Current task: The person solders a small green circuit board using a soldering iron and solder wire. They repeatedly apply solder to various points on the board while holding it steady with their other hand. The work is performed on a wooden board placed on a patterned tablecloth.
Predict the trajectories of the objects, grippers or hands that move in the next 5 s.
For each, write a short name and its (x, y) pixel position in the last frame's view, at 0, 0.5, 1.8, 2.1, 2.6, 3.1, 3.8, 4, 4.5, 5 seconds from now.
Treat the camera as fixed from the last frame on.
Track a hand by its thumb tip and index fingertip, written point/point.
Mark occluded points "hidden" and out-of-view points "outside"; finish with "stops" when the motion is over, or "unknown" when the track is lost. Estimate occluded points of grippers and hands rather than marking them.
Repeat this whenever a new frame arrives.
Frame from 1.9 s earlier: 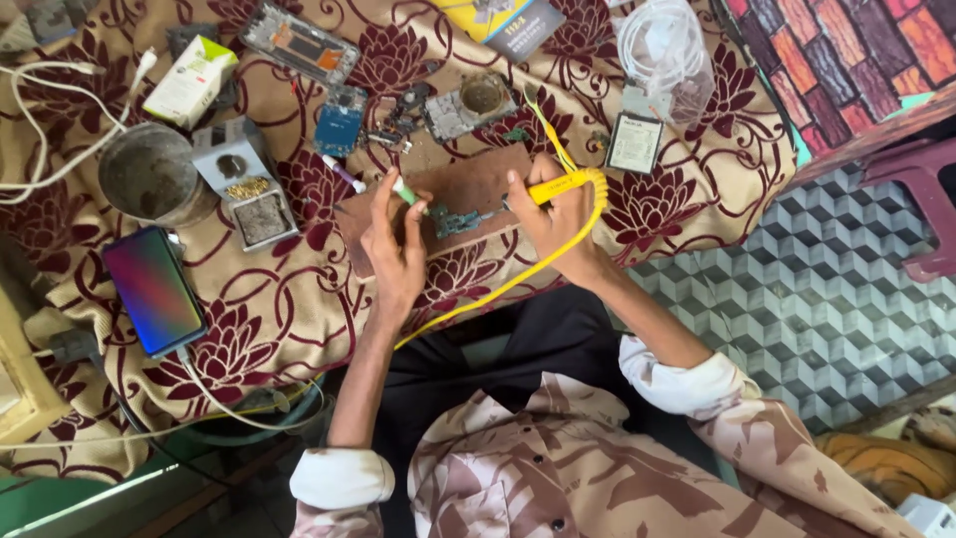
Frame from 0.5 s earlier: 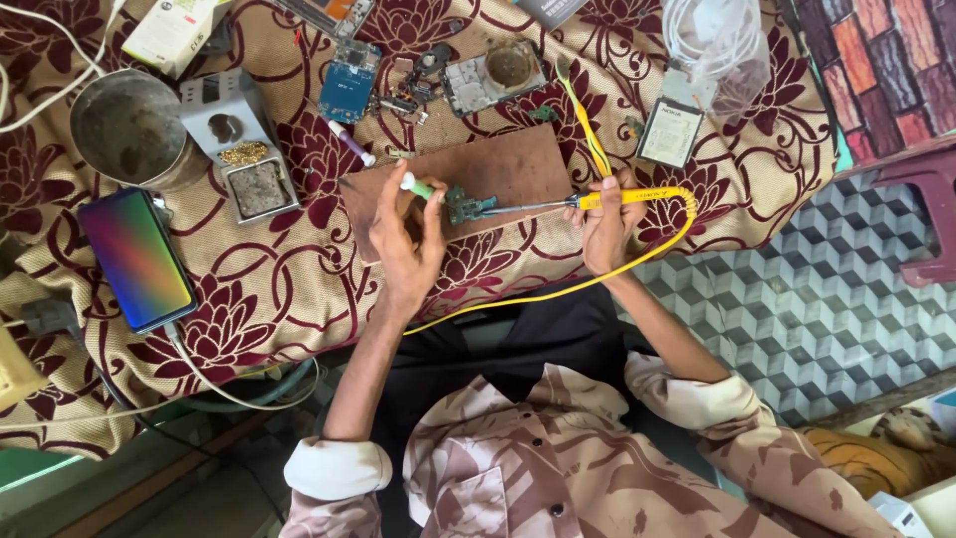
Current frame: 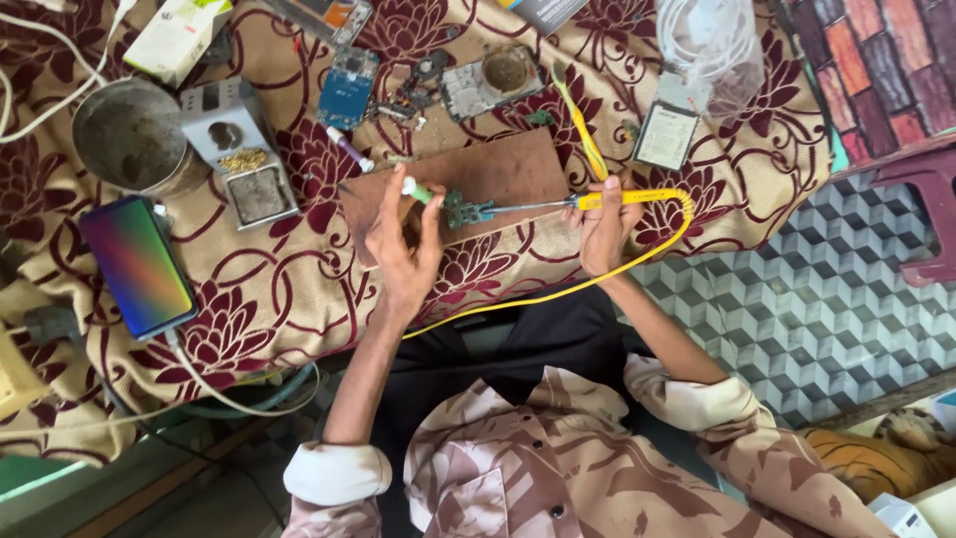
green-handled screwdriver: (424, 194) (423, 196) (406, 194) stops
left hand: (433, 200)/(397, 162) (430, 198)/(399, 166) (418, 199)/(373, 164) (418, 199)/(374, 162) (421, 199)/(377, 166) (422, 198)/(384, 169) stops
right hand: (613, 184)/(596, 193) (602, 182)/(593, 198) (574, 191)/(588, 212) (606, 168)/(592, 180) (606, 172)/(594, 183) (602, 174)/(594, 187) (605, 172)/(589, 184) (602, 171)/(588, 184) (604, 169)/(584, 180) (598, 173)/(587, 189)

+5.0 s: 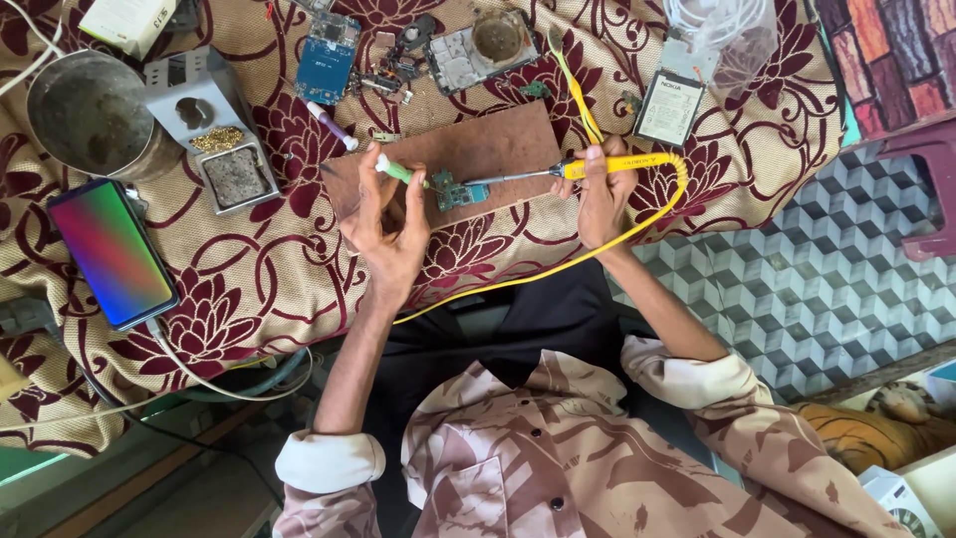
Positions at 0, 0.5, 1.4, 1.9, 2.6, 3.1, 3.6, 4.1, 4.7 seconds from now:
yellow soldering iron: (578, 169) (573, 174) (585, 172) (583, 172) (576, 184) (560, 148) (518, 133) (574, 146) (571, 158)
green-handled screwdriver: (402, 173) (406, 170) (407, 171) (407, 170) (408, 168) (410, 163) (406, 156) (396, 148) (392, 151)
left hand: (415, 178)/(376, 144) (418, 176)/(380, 143) (419, 176)/(382, 141) (417, 177)/(380, 143) (422, 172)/(383, 137) (421, 167)/(381, 130) (419, 162)/(376, 126) (408, 151)/(354, 119) (402, 154)/(348, 122)
right hand: (596, 148)/(585, 165) (596, 156)/(589, 170) (607, 153)/(596, 163) (603, 153)/(593, 167) (592, 163)/(592, 181) (538, 133)/(563, 158) (488, 117)/(519, 140) (600, 125)/(581, 138) (592, 138)/(575, 150)

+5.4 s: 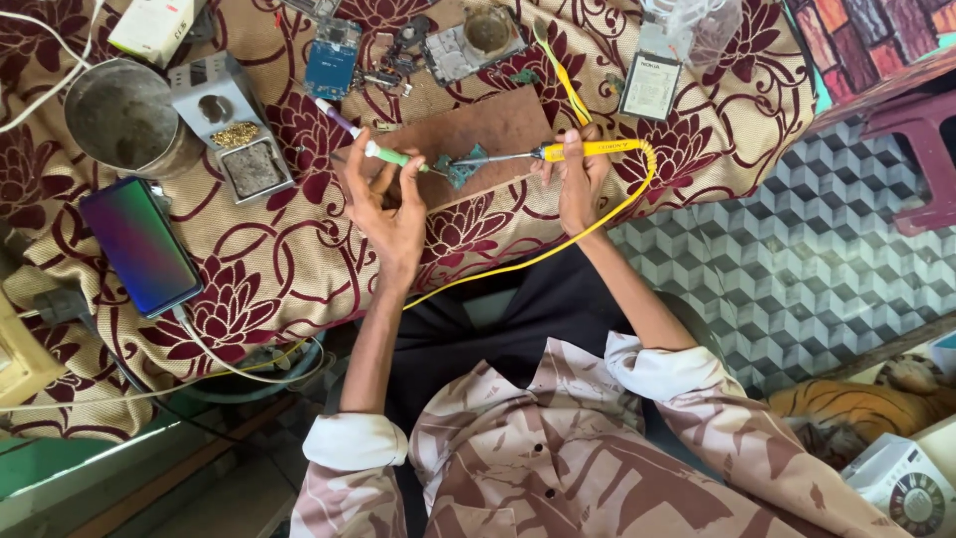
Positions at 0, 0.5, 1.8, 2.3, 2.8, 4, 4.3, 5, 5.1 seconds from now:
yellow soldering iron: (557, 151) (584, 157) (581, 157) (568, 147) (576, 138) (587, 141) (575, 148) (573, 139) (576, 138)
green-handled screwdriver: (397, 158) (397, 156) (379, 163) (385, 164) (389, 168) (403, 178) (417, 190) (394, 188) (398, 187)
left hand: (409, 159)/(364, 129) (404, 156)/(369, 136) (390, 154)/(342, 132) (396, 157)/(333, 131) (404, 163)/(357, 137) (408, 174)/(395, 161) (424, 189)/(411, 178) (395, 189)/(386, 183) (404, 184)/(395, 178)
right hand: (573, 132)/(563, 149) (603, 137)/(594, 141) (605, 137)/(587, 149) (590, 128)/(572, 145) (603, 127)/(575, 127) (617, 129)/(586, 139) (599, 130)/(578, 143) (592, 133)/(569, 131) (598, 130)/(572, 132)

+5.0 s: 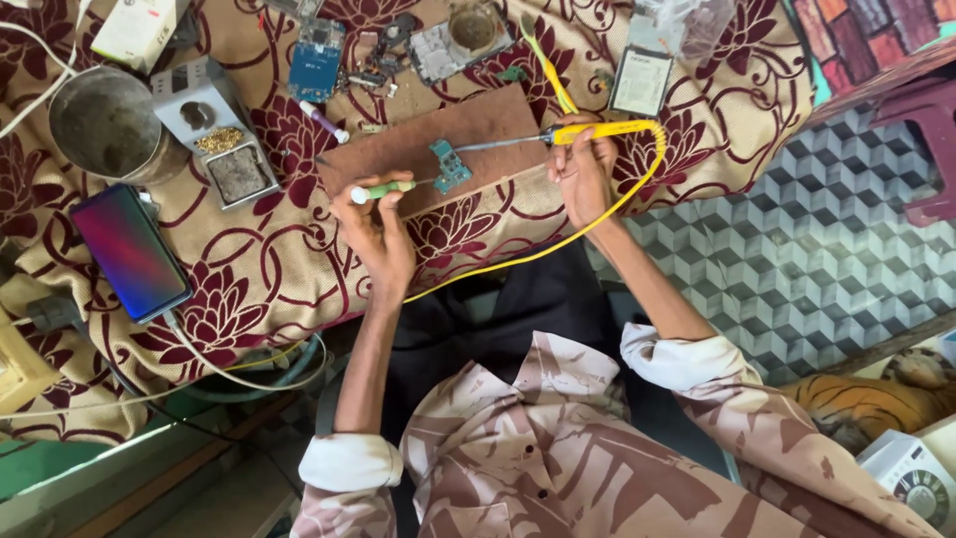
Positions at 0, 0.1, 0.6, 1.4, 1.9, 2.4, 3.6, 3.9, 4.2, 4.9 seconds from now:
yellow soldering iron: (568, 134) (570, 133) (577, 154) (574, 171) (572, 172) (570, 167) (574, 164) (578, 163) stops
green-handled screwdriver: (385, 188) (389, 187) (393, 200) (393, 208) (391, 209) (396, 207) (404, 205) (392, 203) (387, 202) (395, 205)
left hand: (386, 189)/(377, 183) (395, 184)/(385, 177) (396, 196)/(383, 196) (398, 206)/(386, 200) (394, 205)/(383, 199) (401, 206)/(390, 200) (403, 203)/(393, 194) (389, 201)/(382, 191) (388, 200)/(379, 193) (396, 203)/(389, 197)
right hand: (587, 128)/(563, 126) (592, 125)/(566, 127) (599, 136)/(575, 149) (591, 154)/(573, 170) (589, 157)/(569, 167) (587, 155)/(567, 163) (594, 150)/(573, 160) (598, 151)/(576, 160) (593, 152)/(572, 163) (601, 157)/(579, 165)

